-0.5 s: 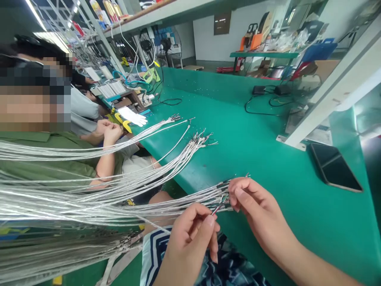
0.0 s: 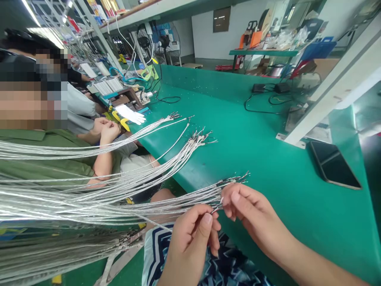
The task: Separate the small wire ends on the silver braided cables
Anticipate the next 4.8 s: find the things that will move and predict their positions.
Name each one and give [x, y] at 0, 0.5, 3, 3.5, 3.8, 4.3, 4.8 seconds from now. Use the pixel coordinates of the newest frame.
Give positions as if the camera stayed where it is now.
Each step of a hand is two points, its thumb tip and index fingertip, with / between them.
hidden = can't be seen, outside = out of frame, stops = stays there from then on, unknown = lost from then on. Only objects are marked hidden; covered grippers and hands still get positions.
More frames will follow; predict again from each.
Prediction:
silver braided cable with small wire ends: [214, 211] [214, 215] hidden hidden hidden [206, 197] [212, 212]
left hand: [213, 211]/[219, 220] [213, 214]/[220, 230] [98, 95]/[106, 95] [148, 154]/[157, 149] unknown
right hand: [231, 191]/[226, 207] [218, 217]/[218, 218] unknown

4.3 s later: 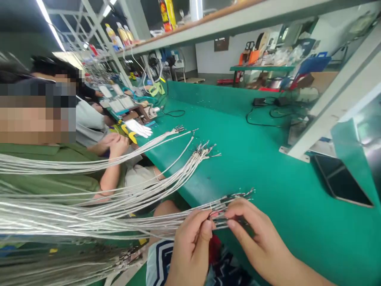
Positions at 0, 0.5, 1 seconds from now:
silver braided cable with small wire ends: [213, 216] [219, 232] [224, 238]
left hand: [213, 223]/[217, 220] [213, 234]/[224, 247] [216, 238]/[226, 252]
right hand: [230, 221]/[226, 224] [233, 213]/[228, 222] [233, 236]/[241, 242]

